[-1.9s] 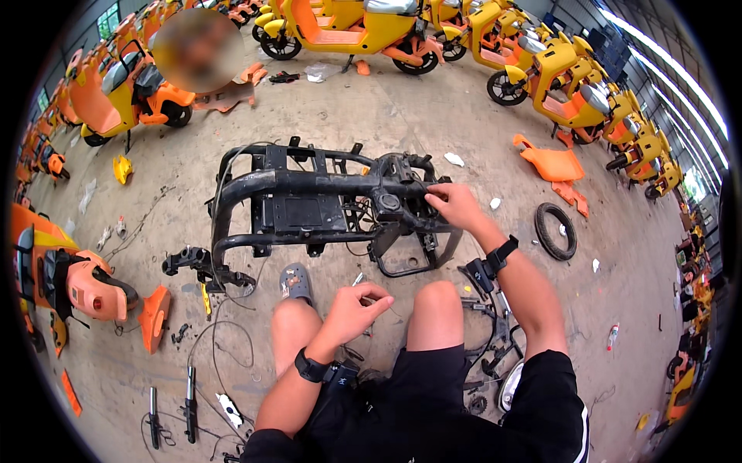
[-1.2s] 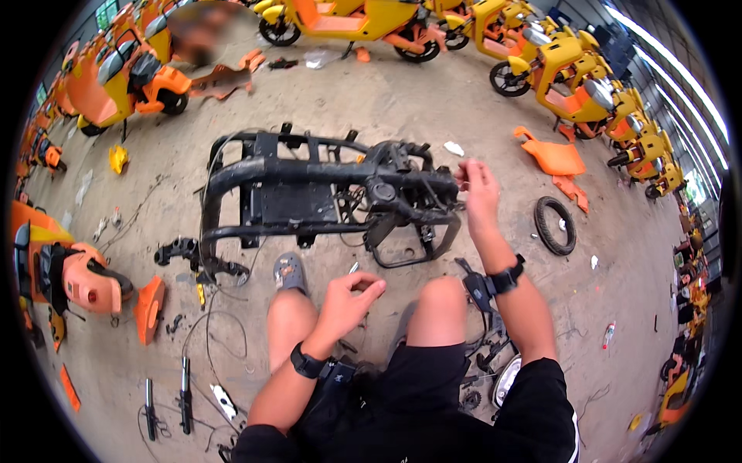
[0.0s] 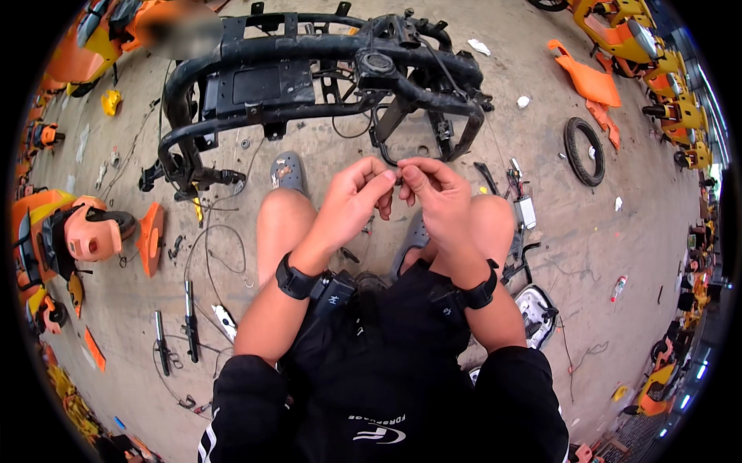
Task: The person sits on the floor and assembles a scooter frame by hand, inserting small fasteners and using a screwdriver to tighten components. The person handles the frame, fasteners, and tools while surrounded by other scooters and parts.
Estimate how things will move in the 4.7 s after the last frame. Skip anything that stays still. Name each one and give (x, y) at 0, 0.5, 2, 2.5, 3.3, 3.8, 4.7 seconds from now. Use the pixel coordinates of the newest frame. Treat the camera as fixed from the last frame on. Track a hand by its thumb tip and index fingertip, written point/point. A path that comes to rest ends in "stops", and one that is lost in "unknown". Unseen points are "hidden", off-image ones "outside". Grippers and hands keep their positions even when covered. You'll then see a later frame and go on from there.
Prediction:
black cable tie: (397, 181) (396, 174) hidden (387, 180) (383, 186) (398, 181) (378, 192)
left hand: (391, 170)/(389, 186) (393, 173)/(404, 189) (391, 199)/(389, 205) (388, 191)/(380, 180) (376, 176)/(386, 170) (392, 194)/(392, 185) (381, 186)/(372, 184)
right hand: (408, 170)/(399, 164) (403, 161)/(393, 158) (393, 168)/(395, 176) (409, 164)/(390, 170) (402, 167)/(389, 167) (421, 174)/(405, 172) (400, 203)/(400, 195)

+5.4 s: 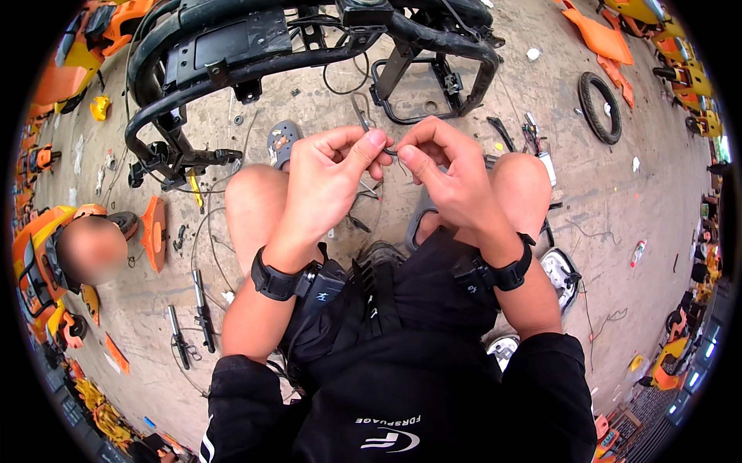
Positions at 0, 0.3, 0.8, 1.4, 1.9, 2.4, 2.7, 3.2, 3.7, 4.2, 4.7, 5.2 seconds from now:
black cable tie: (373, 137) (370, 134) (361, 126) (377, 146) (380, 141) (382, 156) (381, 160) (391, 176) (393, 170) (382, 155) (386, 139) (375, 145)
left hand: (382, 136)/(391, 144) (378, 138)/(385, 143) (372, 122)/(381, 135) (380, 148)/(370, 165) (383, 148)/(369, 157) (402, 180)/(387, 173) (390, 193)/(386, 182) (388, 205)/(381, 204) (385, 186)/(385, 193) (392, 158)/(387, 166) (387, 161)/(381, 155) (389, 149)/(386, 166)
right hand: (402, 151)/(403, 149) (397, 143)/(391, 153) (403, 138)/(390, 141) (392, 184)/(398, 183) (396, 160)/(413, 193) (396, 177)/(395, 186) (399, 178)/(403, 194) (409, 181)/(423, 211) (405, 190)/(404, 197) (397, 193)/(399, 187) (411, 156)/(402, 174) (403, 172)/(398, 163)

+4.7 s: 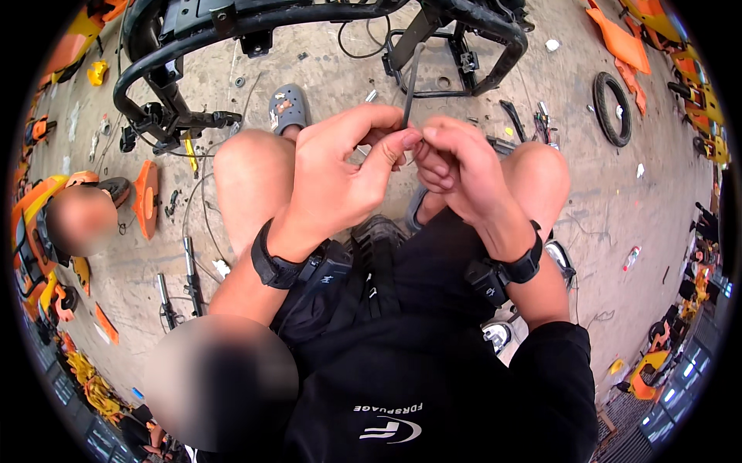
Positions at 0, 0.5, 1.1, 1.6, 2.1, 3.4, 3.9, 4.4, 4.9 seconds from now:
black cable tie: (408, 110) (396, 116) (388, 110) (388, 112) (389, 111) (411, 118) (412, 125) (420, 150) (416, 124)
left hand: (408, 134)/(400, 127) (412, 121)/(405, 140) (404, 113)/(394, 137) (408, 119)/(396, 140) (407, 122)/(405, 144) (414, 131)/(406, 116) (407, 119)/(402, 123) (411, 140)/(405, 170) (399, 118)/(391, 150)
right hand: (433, 131)/(421, 150) (422, 148)/(418, 137) (427, 151)/(428, 140) (429, 143)/(433, 136) (424, 147)/(422, 132) (432, 127)/(430, 118) (427, 128)/(423, 112) (452, 111)/(427, 85) (439, 115)/(437, 86)

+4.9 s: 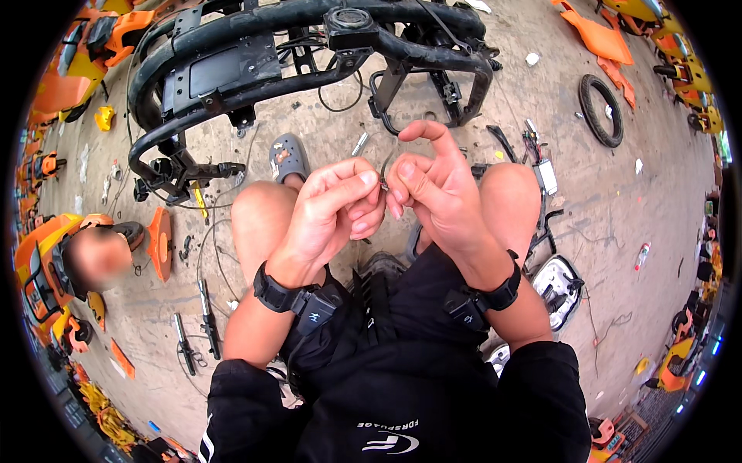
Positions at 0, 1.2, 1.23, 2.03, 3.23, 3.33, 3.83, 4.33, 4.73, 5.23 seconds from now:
black cable tie: (384, 174) (337, 169) (337, 171) hidden (393, 234) (386, 232) (383, 206) (307, 185) (295, 189) (299, 191)
screwdriver with black and red handle: hidden hidden hidden (480, 278) (474, 194) (445, 181) (452, 190) (423, 232) (435, 280) (433, 278)
left hand: (368, 171)/(365, 199) (309, 133)/(316, 136) (309, 133)/(316, 136) (298, 179)/(304, 179) (370, 230)/(375, 225) (362, 233)/(365, 224) (366, 208)/(383, 208) (312, 190)/(343, 183) (297, 192)/(330, 187) (304, 198)/(336, 188)
right hand: (402, 163)/(401, 135) (556, 258)/(547, 247) (551, 269)/(544, 261) (485, 271)/(479, 283) (446, 240)/(441, 223) (415, 214)/(413, 214) (403, 217)/(399, 219) (424, 260)/(410, 227) (443, 302)/(439, 265) (444, 298)/(440, 263)

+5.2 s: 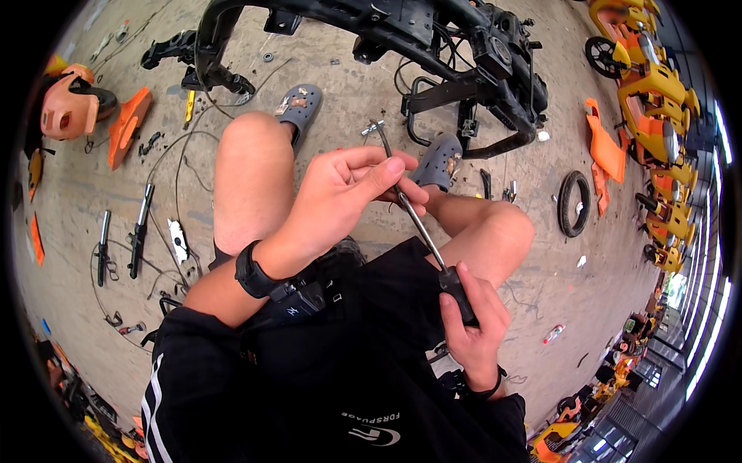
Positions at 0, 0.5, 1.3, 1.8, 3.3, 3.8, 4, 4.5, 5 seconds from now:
screwdriver with black and red handle: (446, 274) (448, 277) (440, 276) (444, 277) (435, 278) (434, 276) (434, 279) (431, 278) (433, 272)
right hand: (446, 295)/(462, 264) (448, 299)/(461, 267) (439, 297)/(452, 266) (441, 298)/(454, 268) (435, 300)/(441, 268) (434, 301)/(442, 270) (434, 302)/(442, 270) (435, 298)/(434, 267) (438, 292)/(436, 263)

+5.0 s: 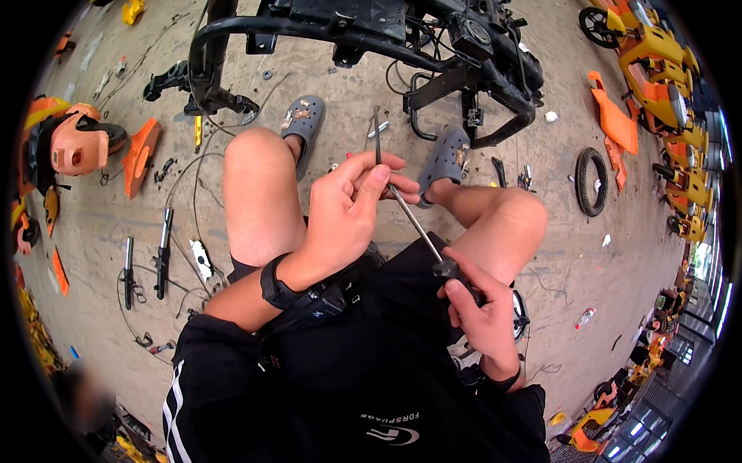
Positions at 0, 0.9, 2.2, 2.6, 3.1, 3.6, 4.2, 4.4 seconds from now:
black cable tie: (378, 152) (378, 150) (388, 155) (391, 155) (406, 173) (384, 155) (395, 170) (400, 168)
screwdriver with black and red handle: (443, 264) (436, 270) (436, 276) (437, 278) (442, 275) (509, 241) (488, 193) (503, 185)
left hand: (387, 164)/(401, 165) (389, 164)/(403, 165) (397, 172)/(412, 175) (397, 172)/(415, 175) (406, 187)/(425, 186) (384, 170)/(410, 184) (387, 173)/(424, 175) (397, 171)/(434, 171)
right hand: (449, 283)/(445, 254) (442, 290)/(440, 259) (447, 293)/(435, 265) (446, 296)/(436, 266) (466, 287)/(428, 269) (498, 271)/(489, 229) (426, 201)/(438, 176) (438, 194)/(458, 157)

